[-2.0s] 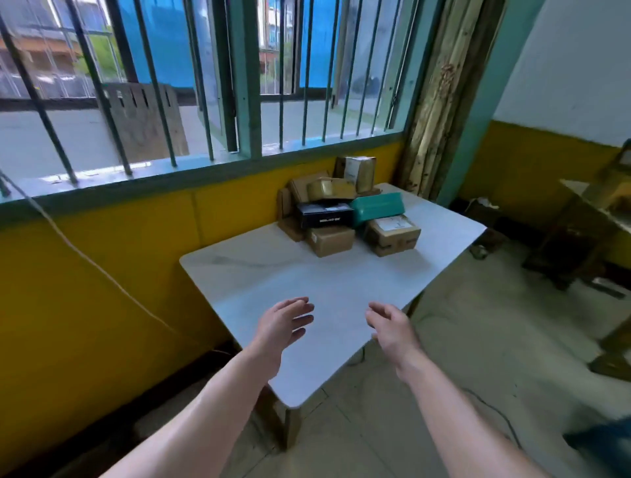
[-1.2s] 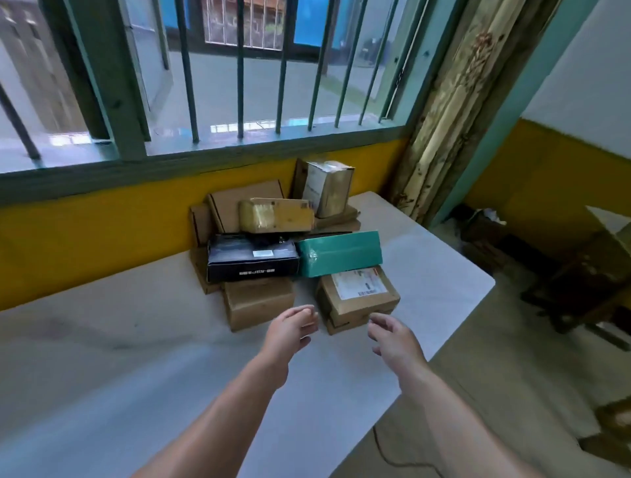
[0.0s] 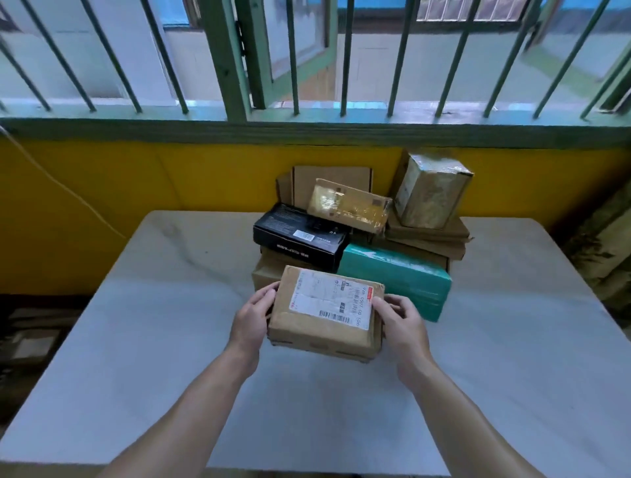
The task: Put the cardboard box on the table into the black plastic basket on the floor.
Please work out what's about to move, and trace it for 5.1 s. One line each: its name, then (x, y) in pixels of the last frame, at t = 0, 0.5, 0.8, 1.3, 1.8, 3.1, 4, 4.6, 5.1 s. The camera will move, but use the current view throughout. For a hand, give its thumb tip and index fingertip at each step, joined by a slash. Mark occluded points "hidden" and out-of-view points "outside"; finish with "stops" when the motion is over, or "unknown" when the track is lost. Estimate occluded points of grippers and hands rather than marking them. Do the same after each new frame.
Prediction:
brown cardboard box with white and red label: (326, 311) (236, 267) (177, 266) (125, 287) outside outside (8, 391) (19, 390) (19, 390)
left hand: (272, 291)/(285, 283) (135, 262)/(158, 240) (39, 263)/(80, 235) outside/(2, 279) outside outside outside outside outside
right hand: (376, 295)/(378, 296) (307, 250)/(299, 232) (258, 242)/(244, 221) (209, 249)/(189, 231) outside outside (7, 374)/(13, 375) outside outside

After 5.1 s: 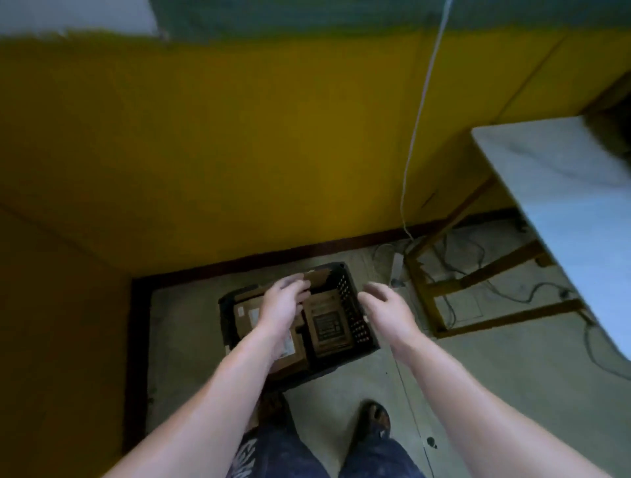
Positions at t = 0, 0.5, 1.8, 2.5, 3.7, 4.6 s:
left hand: (303, 281)/(307, 274) (618, 252)/(615, 246) outside outside outside outside
right hand: (360, 289)/(361, 278) outside outside outside outside outside

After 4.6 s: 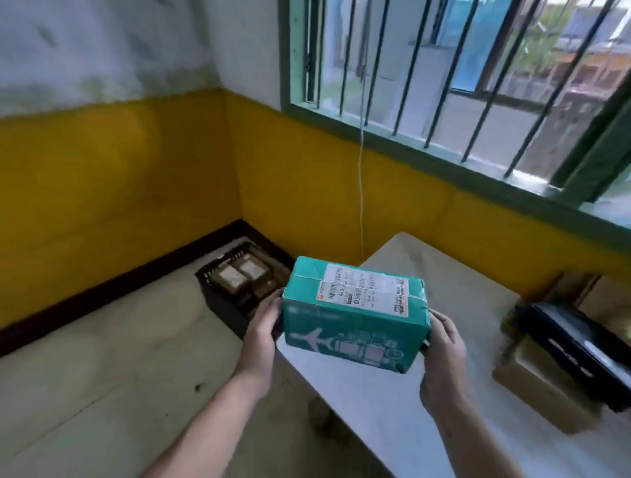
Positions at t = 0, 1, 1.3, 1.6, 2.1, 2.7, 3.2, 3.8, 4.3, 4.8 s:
teal box with airplane print: (356, 313) (241, 234) (245, 238) (239, 254) (263, 283) (277, 297) (278, 287) stops
left hand: (283, 296)/(299, 289) (213, 227)/(210, 225) (225, 229)/(226, 226) (231, 245)/(237, 238) (254, 285)/(255, 279) (260, 298)/(265, 294) (265, 273)/(268, 272) (278, 217)/(284, 219) (346, 283)/(352, 287) (445, 356)/(456, 364)
right hand: (423, 317)/(411, 315) (276, 223)/(272, 231) (262, 233)/(276, 239) (251, 259)/(272, 259) (262, 293)/(268, 298) (266, 308)/(266, 313) (273, 279)/(271, 279) (285, 237)/(285, 241) (353, 338)/(350, 336) (463, 441)/(453, 433)

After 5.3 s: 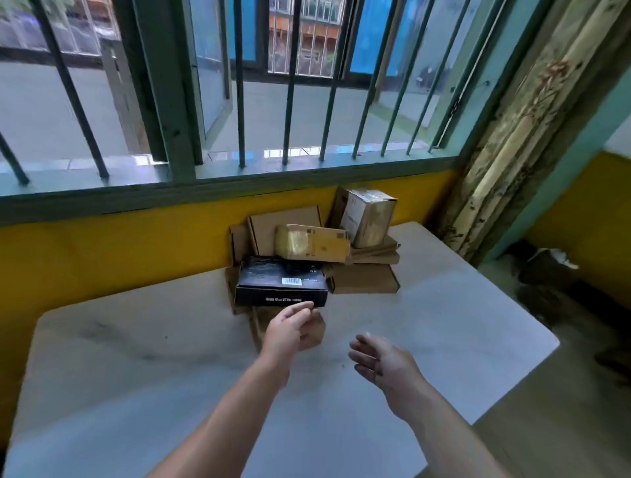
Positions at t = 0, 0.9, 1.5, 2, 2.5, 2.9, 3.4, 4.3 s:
tape-wrapped cube-shaped cardboard box: (366, 217) (366, 217) (379, 216) (372, 215) (351, 233) (324, 246) (226, 357) outside
left hand: (309, 311)/(315, 304) (342, 219)/(333, 210) (382, 216)/(382, 205) (382, 209)/(360, 211) (345, 225)/(345, 224) (319, 259)/(316, 250) outside/(205, 399) unknown
right hand: (361, 335)/(354, 340) (391, 222)/(398, 221) (408, 203)/(400, 211) (410, 226)/(392, 219) (396, 210)/(373, 211) (382, 211)/(353, 210) (303, 301)/(260, 295) outside

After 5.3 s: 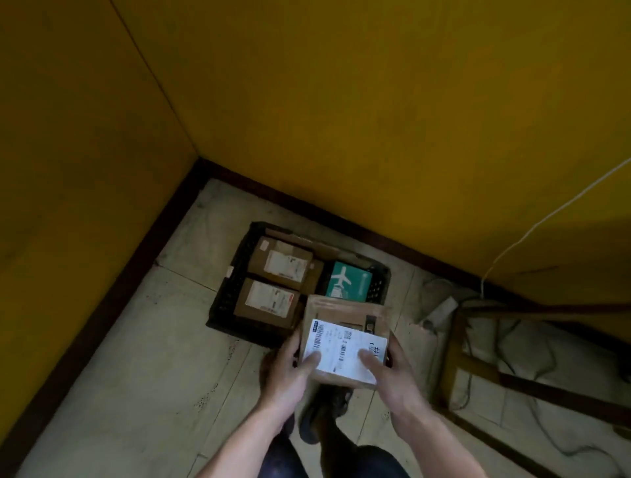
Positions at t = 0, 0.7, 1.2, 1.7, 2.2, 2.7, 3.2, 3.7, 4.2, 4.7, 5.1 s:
tape-wrapped cube-shaped cardboard box: (344, 341) (336, 331) (335, 339) (336, 336) (336, 333) (339, 322) (343, 338) (347, 347) stops
left hand: (317, 354)/(316, 332) (319, 333)/(316, 321) (327, 326)/(323, 322) (321, 331)/(323, 320) (321, 325)/(325, 317) (324, 332)/(320, 314) (325, 335)/(325, 329) (351, 321)/(352, 318) (623, 417)/outside outside outside
right hand: (360, 351)/(370, 328) (346, 339)/(352, 331) (352, 332)/(353, 330) (352, 339)/(352, 333) (354, 333)/(353, 329) (353, 342)/(357, 330) (356, 354)/(357, 350) (399, 355)/(395, 347) outside outside outside

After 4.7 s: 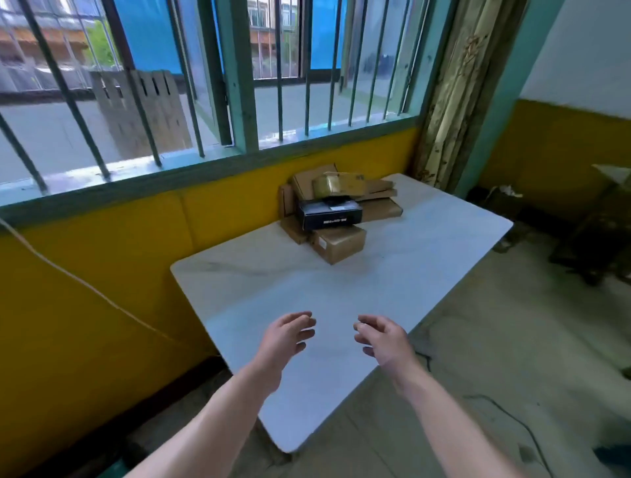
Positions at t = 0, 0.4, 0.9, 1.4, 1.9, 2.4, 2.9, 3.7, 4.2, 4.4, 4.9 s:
slim cardboard box with yellow tape: (339, 184) (339, 184) (339, 184) (343, 186) (346, 186) (346, 192) (357, 169) (339, 194) (283, 394) outside outside
left hand: (307, 318)/(314, 315) (364, 283)/(370, 279) (364, 208)/(365, 207) (341, 175)/(322, 177) (336, 167)/(332, 179) (335, 177)/(331, 177) (358, 160)/(344, 157) (358, 188)/(336, 185) (337, 448)/(288, 457) outside outside
right hand: (358, 323)/(356, 317) (402, 297)/(399, 292) (396, 223)/(393, 224) (370, 181)/(371, 180) (376, 168)/(366, 179) (374, 183)/(368, 174) (386, 161)/(378, 148) (371, 179)/(359, 165) (304, 332)/(295, 335) (258, 387)/(255, 417) outside

